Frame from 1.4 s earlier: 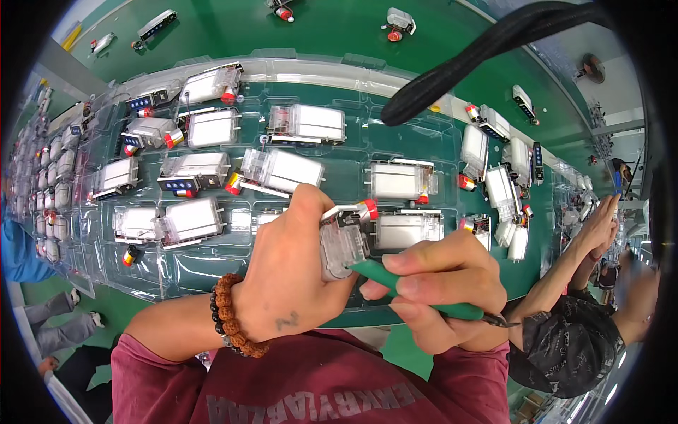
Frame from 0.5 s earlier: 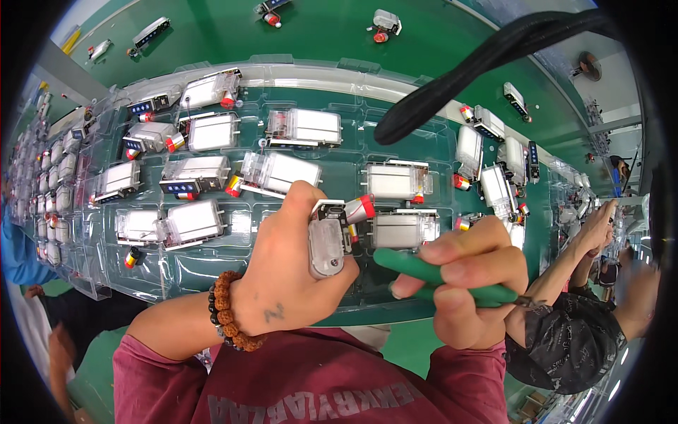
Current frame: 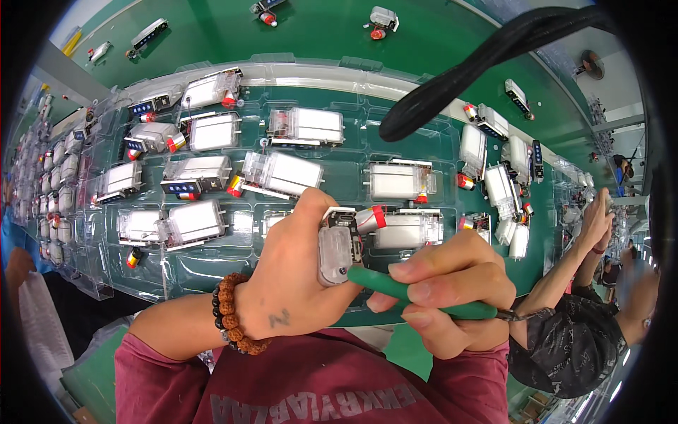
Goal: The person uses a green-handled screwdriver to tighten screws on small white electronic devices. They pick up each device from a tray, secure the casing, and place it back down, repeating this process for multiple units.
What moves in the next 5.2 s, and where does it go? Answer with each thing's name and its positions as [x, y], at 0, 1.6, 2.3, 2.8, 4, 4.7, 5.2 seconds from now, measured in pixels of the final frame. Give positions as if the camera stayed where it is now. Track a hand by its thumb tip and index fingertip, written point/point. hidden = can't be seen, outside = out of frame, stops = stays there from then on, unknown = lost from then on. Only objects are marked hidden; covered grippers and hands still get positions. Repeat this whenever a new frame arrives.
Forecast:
green-handled cutting pliers: [443, 301] [422, 324] [504, 252] [520, 239] [523, 226] [531, 245] [495, 259]
white device with clear cap and red motor: [339, 248] [346, 250] [319, 253] [305, 223] hidden [261, 19] [261, 19]
white device with clear cap and red motor: [382, 19] [382, 19] [382, 19] [382, 19] [330, 20] [322, 116] [384, 236]
left hand: [359, 269]/[338, 213] [346, 265]/[331, 218] [369, 276]/[346, 226] [332, 259]/[327, 173] [321, 28]/[356, 13] [329, 80]/[358, 84] [374, 278]/[386, 197]
right hand: [391, 315]/[410, 296] [379, 312]/[379, 303] [502, 242]/[505, 227] [508, 216]/[516, 206] [492, 210]/[505, 198] [505, 228]/[512, 220] [423, 266]/[436, 242]

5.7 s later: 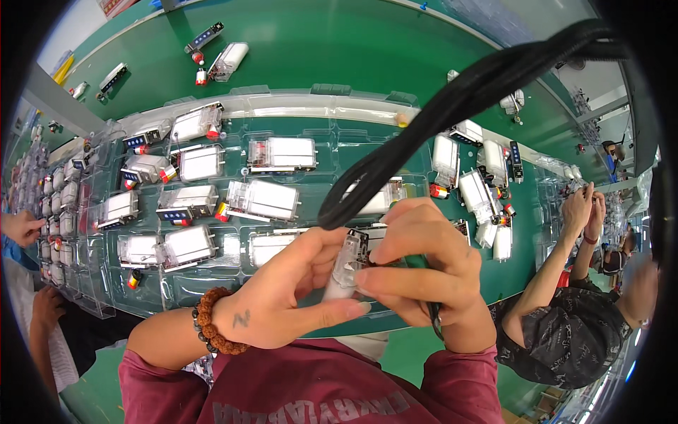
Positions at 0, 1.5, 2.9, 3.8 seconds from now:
green-handled cutting pliers: [422, 273] [408, 272] [404, 259] [405, 273]
white device with clear cap and red motor: [349, 265] [333, 256] [330, 255] [329, 251]
left hand: [354, 315]/[361, 240] [348, 296]/[335, 215] [350, 291]/[334, 209] [345, 280]/[332, 200]
right hand: [374, 293]/[365, 272] [364, 281]/[354, 265] [369, 290]/[353, 261] [360, 277]/[349, 256]

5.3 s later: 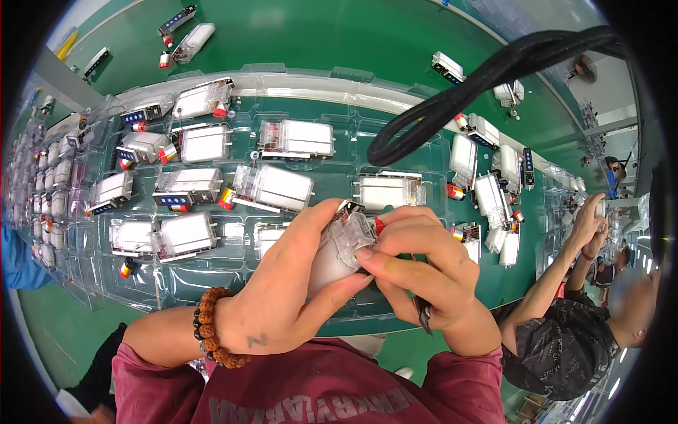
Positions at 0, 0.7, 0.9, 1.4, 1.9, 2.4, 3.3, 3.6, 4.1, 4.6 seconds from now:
green-handled cutting pliers: [415, 286] [414, 277] [426, 283] [412, 298] [417, 296] [403, 308] [425, 288] [423, 300] [417, 316] [411, 326]
white device with clear cap and red motor: [341, 250] [338, 249] [343, 255] [343, 252] [341, 249] [337, 250] [337, 261] [335, 273] stops
left hand: [356, 286]/[347, 204] [354, 288]/[341, 207] [356, 291]/[346, 205] [353, 283]/[351, 204] [349, 285]/[337, 197] [348, 286]/[338, 206] [358, 289]/[335, 212] [349, 302]/[350, 224] [314, 302]/[347, 241] [320, 298]/[345, 234]
right hand: [369, 276]/[365, 256] [370, 276]/[363, 257] [372, 274]/[372, 257] [379, 298]/[365, 261] [374, 285]/[366, 253] [375, 293]/[362, 262] [376, 273]/[367, 259] [368, 287]/[361, 272] [363, 300]/[355, 285] [367, 315]/[355, 290]

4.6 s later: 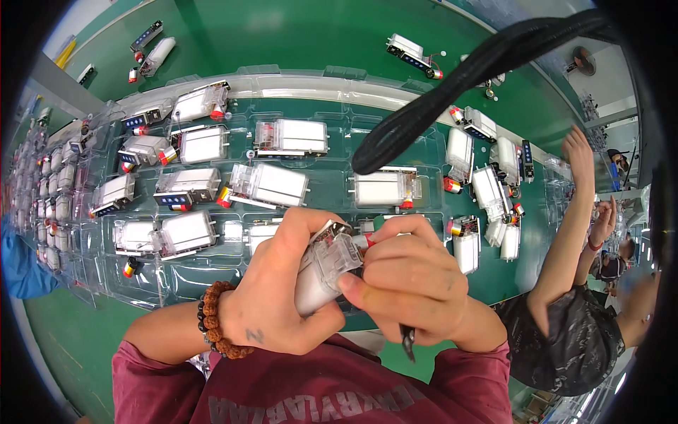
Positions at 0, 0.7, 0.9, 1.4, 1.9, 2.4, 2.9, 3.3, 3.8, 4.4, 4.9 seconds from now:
green-handled cutting pliers: [407, 318] [389, 326] [402, 311] [402, 301] [390, 312] [407, 304] [450, 299] [462, 279] [447, 293] [427, 308] [437, 300]
white device with clear cap and red motor: [326, 269] [328, 270] [320, 262] [321, 267] [323, 270] [322, 263] [322, 256] [321, 257] [326, 266] stops
left hand: [317, 292]/[338, 227] [334, 292]/[337, 222] [327, 290]/[329, 216] [311, 292]/[332, 226] [325, 293]/[338, 234] [333, 289]/[332, 216] [340, 285]/[332, 211] [349, 289]/[324, 221] [342, 287]/[321, 225] stops
right hand: [363, 308]/[348, 281] [362, 306]/[348, 278] [357, 299]/[347, 269] [369, 306]/[351, 272] [367, 305]/[353, 285] [360, 292]/[350, 265] [411, 300]/[390, 259] [540, 279]/[450, 267] [416, 311]/[413, 276] [377, 319]/[378, 296] [384, 313]/[390, 285]

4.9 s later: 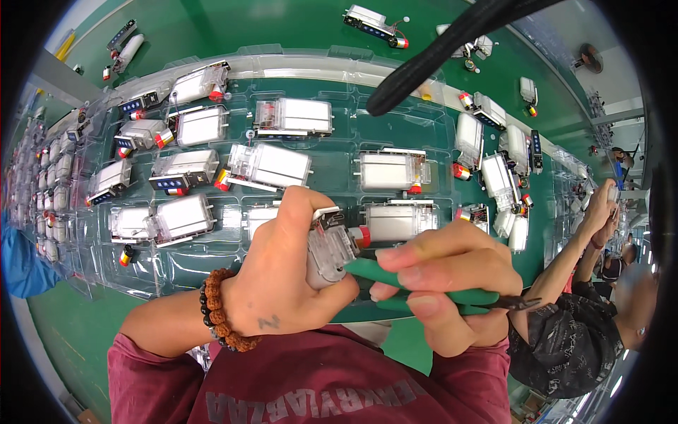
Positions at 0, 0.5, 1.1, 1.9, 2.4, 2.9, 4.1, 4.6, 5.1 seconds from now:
green-handled cutting pliers: [450, 293] [438, 295] [429, 305] [429, 306] [440, 292] [423, 309] [451, 291] [444, 295] [416, 313]
right hand: [393, 305]/[401, 275] [381, 301]/[387, 274] [383, 308]/[386, 290] [381, 298]/[378, 280] [390, 301]/[393, 278] [382, 309]/[383, 299] [400, 306]/[408, 279] [389, 305]/[394, 280] [373, 298]/[378, 284]

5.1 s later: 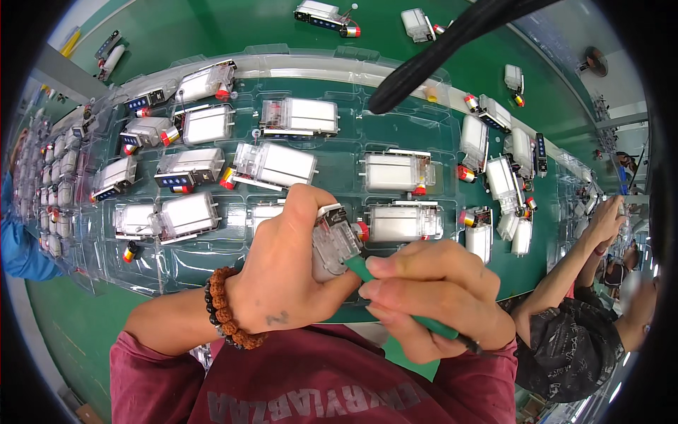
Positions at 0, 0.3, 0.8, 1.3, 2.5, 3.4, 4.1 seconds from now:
green-handled cutting pliers: [417, 312] [438, 286] [416, 316] [439, 285] [433, 287] [432, 293] [445, 297]
white device with clear cap and red motor: [335, 244] [329, 244] [336, 246] [334, 241] [332, 246] [333, 247] [321, 254]
right hand: [375, 297]/[380, 282] [391, 290]/[399, 267] [378, 314]/[378, 300] [392, 297]/[398, 270] [378, 296]/[383, 272] [378, 302]/[381, 281] [402, 312]/[409, 290]

